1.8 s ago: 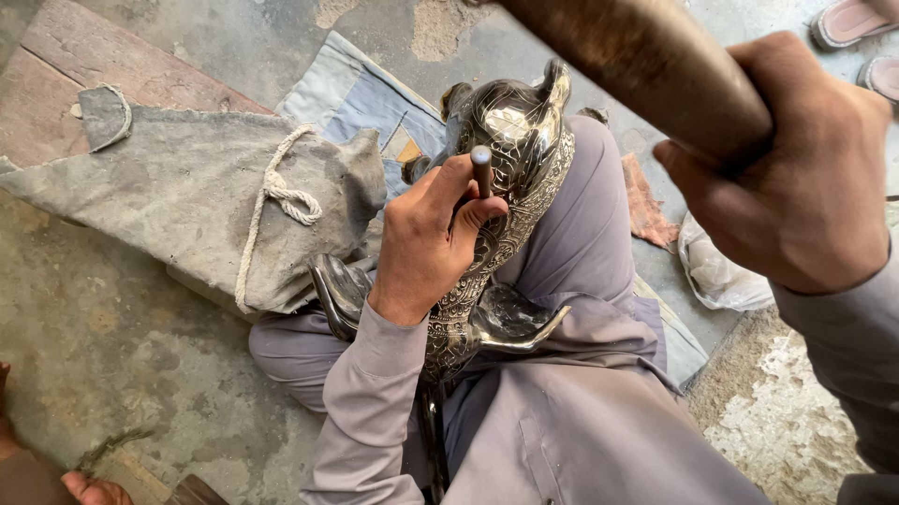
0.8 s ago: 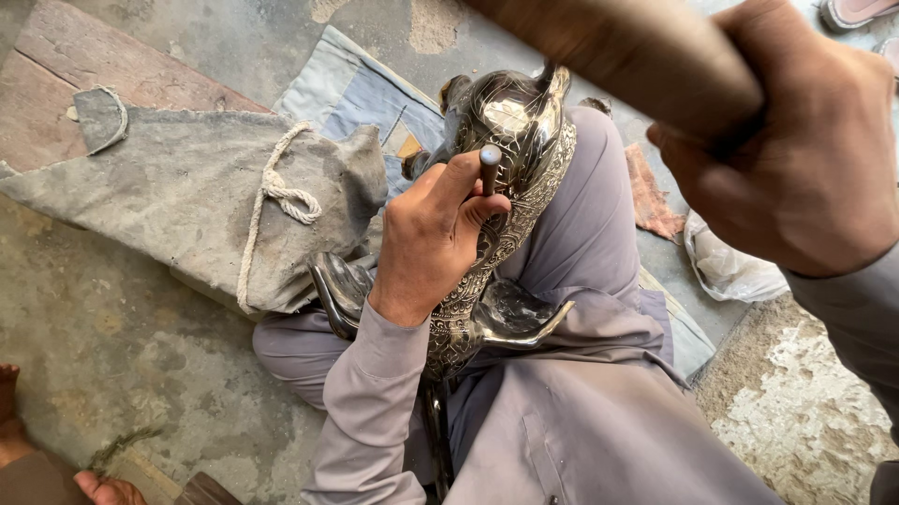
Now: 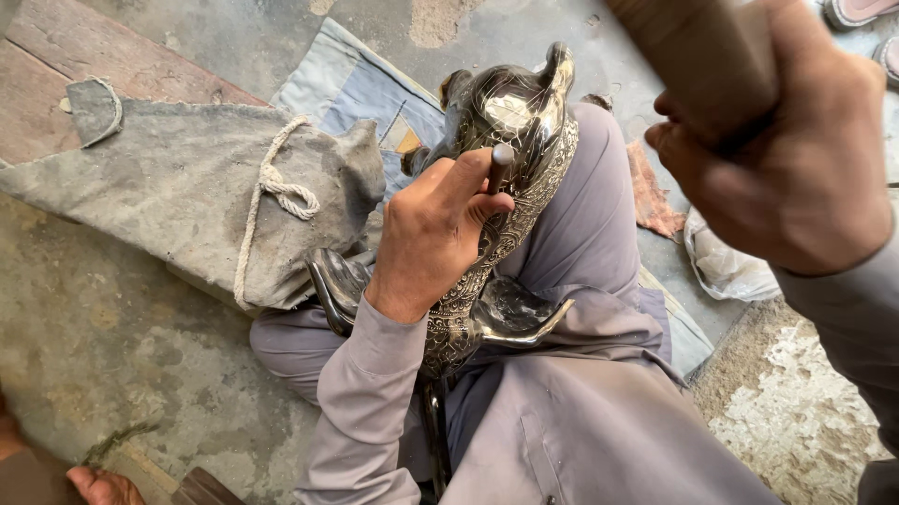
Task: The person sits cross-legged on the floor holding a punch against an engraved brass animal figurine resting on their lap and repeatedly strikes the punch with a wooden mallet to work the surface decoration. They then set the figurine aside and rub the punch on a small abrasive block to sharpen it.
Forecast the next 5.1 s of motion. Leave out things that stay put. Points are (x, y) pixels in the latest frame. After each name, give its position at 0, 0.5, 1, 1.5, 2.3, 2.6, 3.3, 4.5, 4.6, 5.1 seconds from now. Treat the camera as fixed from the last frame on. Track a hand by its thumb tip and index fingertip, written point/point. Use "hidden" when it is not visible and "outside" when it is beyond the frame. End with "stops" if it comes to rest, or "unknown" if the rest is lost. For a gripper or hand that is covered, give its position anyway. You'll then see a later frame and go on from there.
wooden mallet: (698, 59) (574, 82) (590, 70) (692, 68) (699, 71) (596, 115) (589, 134) (598, 126) (786, 76) (662, 86)
metal punch: (499, 170) (511, 173) (514, 168) (517, 164) (527, 166) (518, 179) (522, 185) (526, 177) (534, 173) (537, 171)
left hand: (505, 192)/(495, 157) (495, 197)/(505, 158) (496, 191)/(512, 153) (497, 188)/(511, 154) (504, 188)/(519, 157) (506, 193)/(522, 144) (511, 188)/(537, 151) (504, 194)/(525, 155) stops
right hand: (661, 124)/(690, 59) (672, 124)/(678, 98) (676, 123)/(688, 88) (662, 148)/(690, 91) (658, 142)/(685, 102) (692, 121)/(704, 100) (716, 153)/(712, 123) (701, 151)/(705, 119) (659, 159)/(679, 119) (668, 162)/(702, 131)

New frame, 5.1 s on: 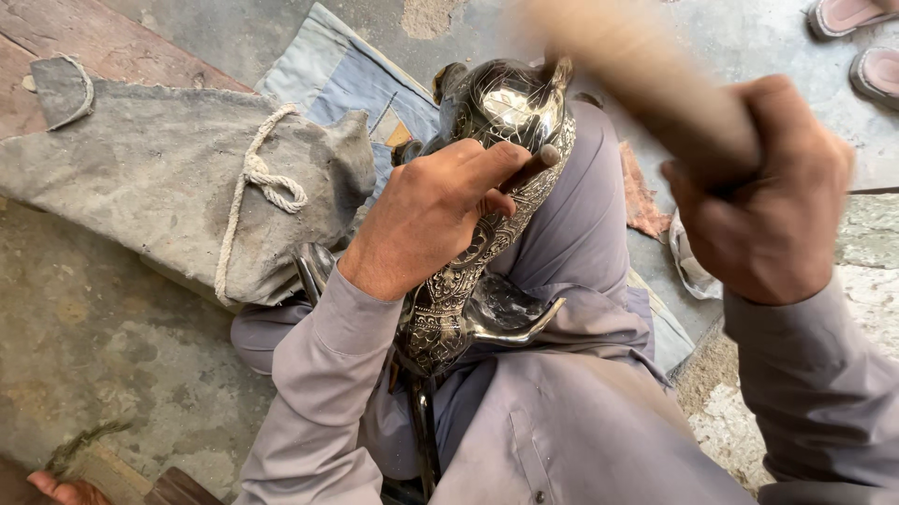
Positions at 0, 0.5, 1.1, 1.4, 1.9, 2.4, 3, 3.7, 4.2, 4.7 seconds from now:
wooden mallet: (660, 87) (608, 130) (623, 116) (634, 113) (819, 104) (792, 179) (793, 96) (607, 32) (720, 16) outside
metal punch: (532, 168) (528, 175) (531, 167) (520, 167) (518, 178) (558, 198) (480, 155) (472, 150) (465, 127) (523, 114)
left hand: (503, 184)/(524, 156) (505, 186)/(537, 144) (505, 182)/(529, 150) (508, 177)/(524, 146) (500, 197)/(522, 160) (524, 209)/(547, 187) (500, 184)/(473, 151) (498, 180)/(467, 148) (499, 164)/(478, 127) (527, 154)/(516, 115)
right hand: (663, 163)/(698, 133) (699, 165)/(706, 137) (691, 157)/(709, 125) (691, 164)/(715, 135) (680, 179)/(715, 157) (660, 201)/(696, 178) (689, 171)/(726, 135) (640, 95)/(658, 49) (699, 140)/(777, 77) (716, 103)/outside

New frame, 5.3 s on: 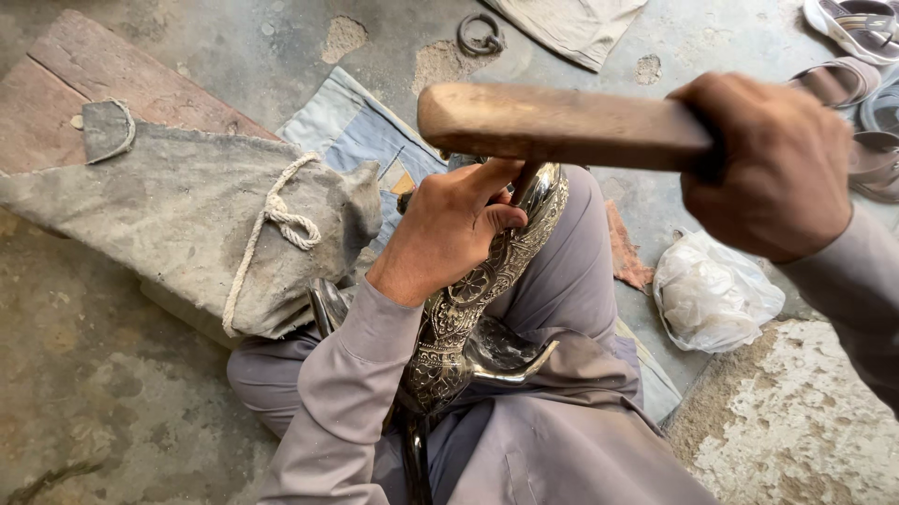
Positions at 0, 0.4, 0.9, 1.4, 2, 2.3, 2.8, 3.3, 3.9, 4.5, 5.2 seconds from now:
wooden mallet: (583, 128) (690, 74) (578, 97) (553, 133) (571, 95) (619, 72) (555, 130) (645, 90) (660, 86) (624, 91) (571, 107)
metal punch: (524, 184) (523, 176) (522, 176) (520, 187) (520, 181) (521, 182) (517, 185) (514, 180) (512, 180) (508, 187) (508, 193)
left hand: (527, 214)/(530, 150) (519, 210)/(513, 171) (510, 211)/(521, 171) (514, 218)/(526, 152) (499, 211)/(523, 168) (498, 212)/(520, 171) (500, 219)/(514, 162) (502, 215)/(511, 172) (502, 214)/(510, 170) (487, 217)/(509, 178) (486, 219)/(510, 183)
right hand: (690, 145)/(686, 115) (662, 174)/(667, 112) (666, 154)/(655, 115) (665, 149)/(654, 117) (661, 166)/(654, 125) (665, 149)/(676, 123) (670, 151)/(665, 126) (653, 172)/(659, 130) (645, 165)/(651, 114) (643, 176)/(659, 145) (658, 170)/(660, 144)

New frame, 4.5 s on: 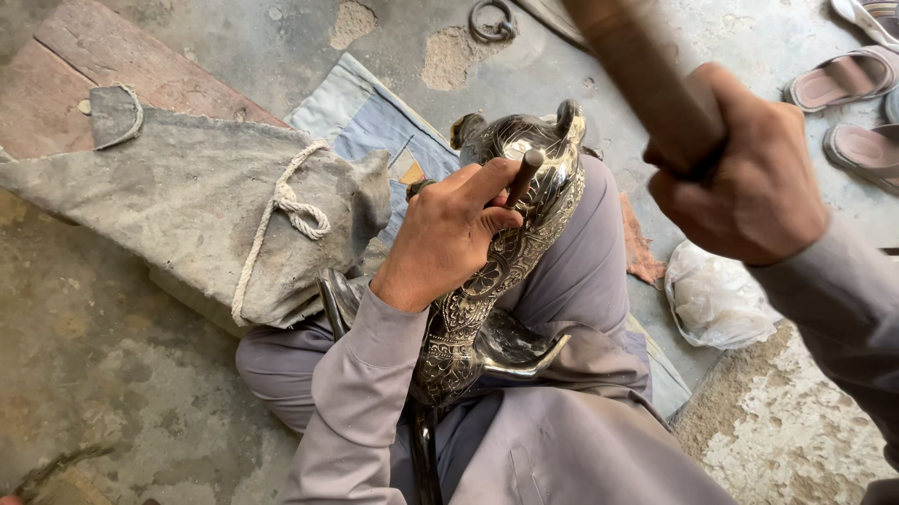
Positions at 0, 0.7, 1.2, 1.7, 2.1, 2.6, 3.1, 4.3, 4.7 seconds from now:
wooden mallet: (646, 77) (589, 94) (600, 78) (537, 133) (653, 60) (624, 60) (529, 75) (610, 71) (527, 142)
metal punch: (523, 177) (522, 183) (491, 177) (496, 187) (491, 181) (490, 181) (489, 183) (484, 187) (489, 199)
left hand: (500, 207)/(523, 168) (498, 210)/(525, 172) (507, 207)/(496, 181) (513, 216)/(495, 176) (508, 216)/(487, 182) (508, 213)/(488, 184) (506, 214)/(485, 185) (502, 218)/(481, 186) (506, 229)/(487, 189)
right hand: (663, 167)/(681, 135) (679, 161)/(682, 133) (648, 159)/(679, 104) (640, 148)/(666, 123) (606, 138)/(634, 74) (593, 151)/(643, 116) (603, 148)/(628, 108) (596, 160)/(642, 122) (626, 148)/(651, 127)

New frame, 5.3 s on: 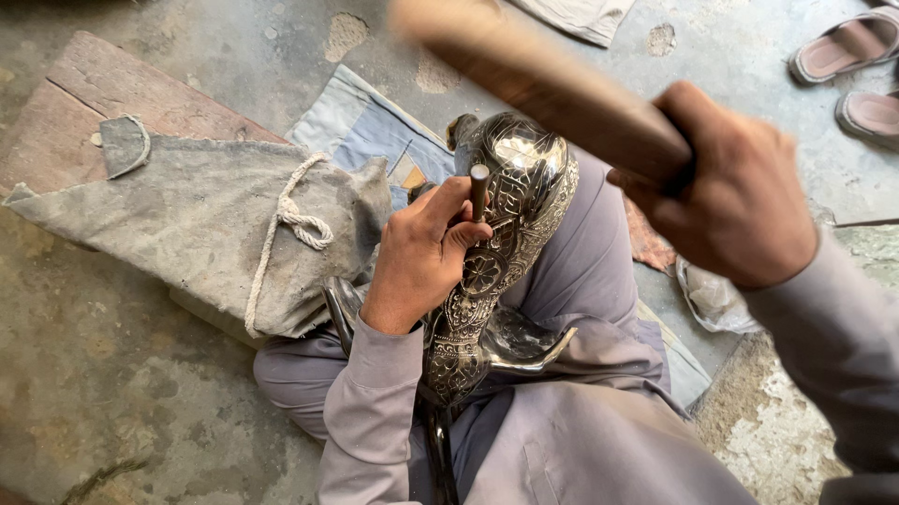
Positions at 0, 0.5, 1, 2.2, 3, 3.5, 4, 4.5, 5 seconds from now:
wooden mallet: (555, 87) (679, 165) (709, 178) (849, 177) (665, 219) (671, 212) (838, 163) (684, 207) (664, 209)
metal punch: (478, 192) (462, 196) (521, 238) (526, 228) stops
left hand: (490, 221)/(477, 193) (493, 222)/(471, 200) (518, 254)/(525, 223) (511, 243)/(527, 216) (523, 238)/(535, 210) (518, 229)/(533, 202) (515, 239)/(529, 211) (521, 235)/(534, 208) (520, 232)/(535, 201)
right hand: (610, 172)/(654, 138) (656, 250)/(697, 199) (675, 232)/(721, 188) (697, 254)/(731, 203) (730, 217)/(728, 202) (726, 234)/(734, 208) (694, 249)/(731, 191) (733, 223)/(738, 183) (749, 204)/(733, 181)

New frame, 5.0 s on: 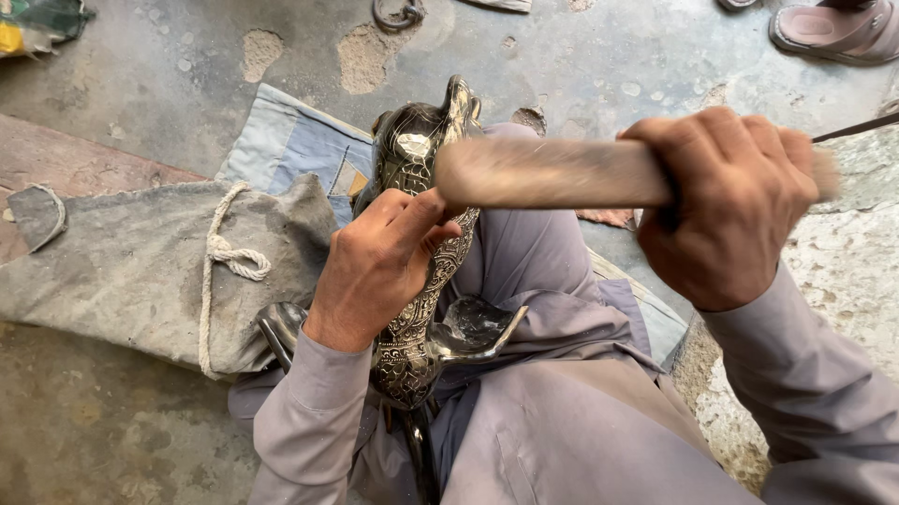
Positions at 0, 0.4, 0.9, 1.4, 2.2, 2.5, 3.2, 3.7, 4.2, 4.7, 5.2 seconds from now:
wooden mallet: (583, 174) (570, 185) (584, 179) (671, 100) (577, 143) (724, 78) (598, 143) (482, 265) (529, 209) (520, 227) (568, 67)
metal punch: (449, 215) (448, 214) (447, 213) (439, 198) (445, 199) (446, 195) (388, 177) (234, 196) (268, 214) (306, 246) (407, 173)
engraved brass animal figurine: (435, 269) (435, 269) (435, 269) (435, 269) (435, 269) (435, 269) (435, 269) (419, 246) (426, 267) (424, 259) (425, 268)
left hand: (450, 224)/(453, 192) (448, 222)/(449, 194) (451, 219)/(452, 187) (449, 217)/(443, 178) (445, 214)/(444, 177) (448, 213)/(449, 177) (422, 184)/(403, 167) (270, 182)/(237, 180) (304, 210)/(280, 208) (339, 242)/(318, 239) (435, 200)/(417, 154)
right hand: (662, 154)/(639, 134) (638, 160)/(632, 148) (640, 169)/(636, 152) (652, 170)/(693, 124) (638, 145)/(639, 114) (611, 143)/(629, 107) (663, 152)/(679, 105) (544, 275)/(513, 235) (618, 235)/(561, 189) (590, 191)/(543, 176) (595, 171)/(619, 120)

